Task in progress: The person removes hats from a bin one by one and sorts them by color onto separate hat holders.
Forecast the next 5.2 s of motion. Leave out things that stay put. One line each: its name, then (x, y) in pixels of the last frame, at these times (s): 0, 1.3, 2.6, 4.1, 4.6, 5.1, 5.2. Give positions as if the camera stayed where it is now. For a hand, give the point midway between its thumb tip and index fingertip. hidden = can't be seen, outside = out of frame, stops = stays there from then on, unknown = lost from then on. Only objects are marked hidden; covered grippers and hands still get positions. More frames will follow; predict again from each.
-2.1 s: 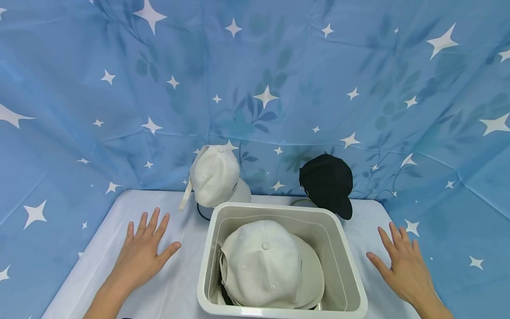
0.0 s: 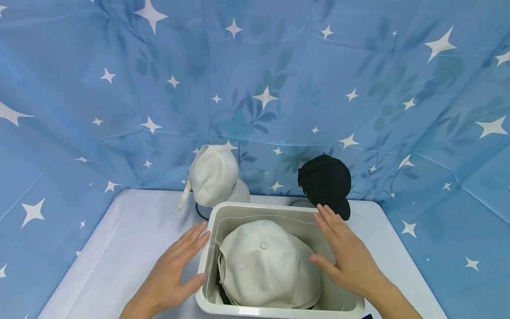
plain white baseball cap: (266, 264) (266, 264) (264, 264) (268, 262) (269, 261) (276, 255) (277, 253)
right hand: (317, 234) (282, 251) (283, 254) (294, 247) (298, 244) (307, 235) (309, 232)

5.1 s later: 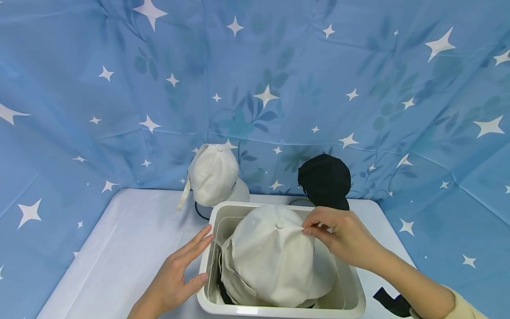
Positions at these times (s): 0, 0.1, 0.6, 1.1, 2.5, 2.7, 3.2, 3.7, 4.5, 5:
plain white baseball cap: (278, 254) (279, 253) (281, 244) (283, 233) (265, 169) (258, 161) (240, 144) (224, 148) (220, 160) (217, 167)
right hand: (310, 234) (311, 232) (311, 219) (317, 205) (300, 138) (293, 130) (274, 117) (254, 123) (245, 138) (243, 147)

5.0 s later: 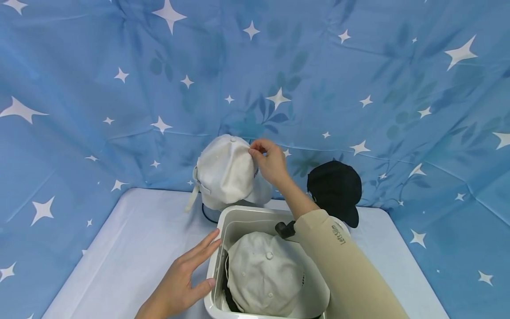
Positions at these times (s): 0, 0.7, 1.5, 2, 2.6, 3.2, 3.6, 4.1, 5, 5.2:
right hand: (253, 151) (249, 156) (248, 165) (254, 158) (267, 156) (277, 175) (277, 199) (279, 226) (284, 262) (284, 266)

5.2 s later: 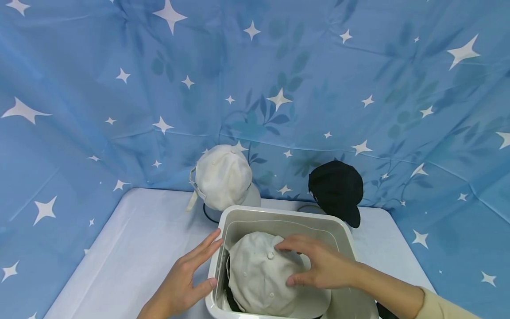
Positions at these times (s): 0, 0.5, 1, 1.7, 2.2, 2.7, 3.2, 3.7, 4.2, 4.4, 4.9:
white baseball cap with dark lettering: (273, 274) (273, 274) (274, 274) (275, 272) (276, 272) (278, 271) (279, 269) (280, 266) (280, 258) (281, 251) (288, 227)
right hand: (285, 266) (286, 266) (288, 266) (291, 260) (293, 257) (298, 255) (299, 251) (301, 248) (305, 236) (307, 227) (315, 205)

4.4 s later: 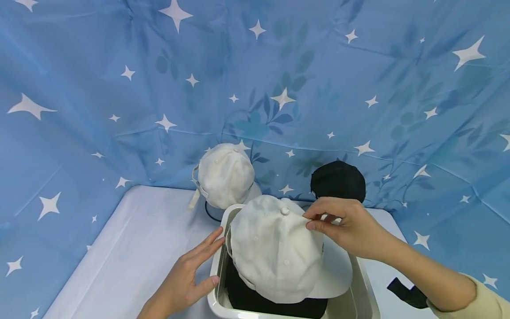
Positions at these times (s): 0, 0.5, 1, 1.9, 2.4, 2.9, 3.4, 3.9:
white baseball cap with dark lettering: (284, 250) (291, 226) (289, 205) (271, 168) (256, 154) (249, 154) (240, 162) (233, 166)
right hand: (311, 227) (318, 204) (317, 183) (301, 147) (286, 133) (274, 135) (265, 142) (256, 149)

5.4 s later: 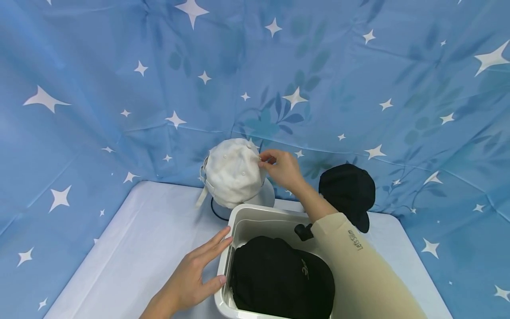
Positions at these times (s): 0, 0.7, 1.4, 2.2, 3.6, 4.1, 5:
right hand: (263, 161) (287, 155) (307, 162) (321, 183) (318, 233) (306, 246) (294, 256)

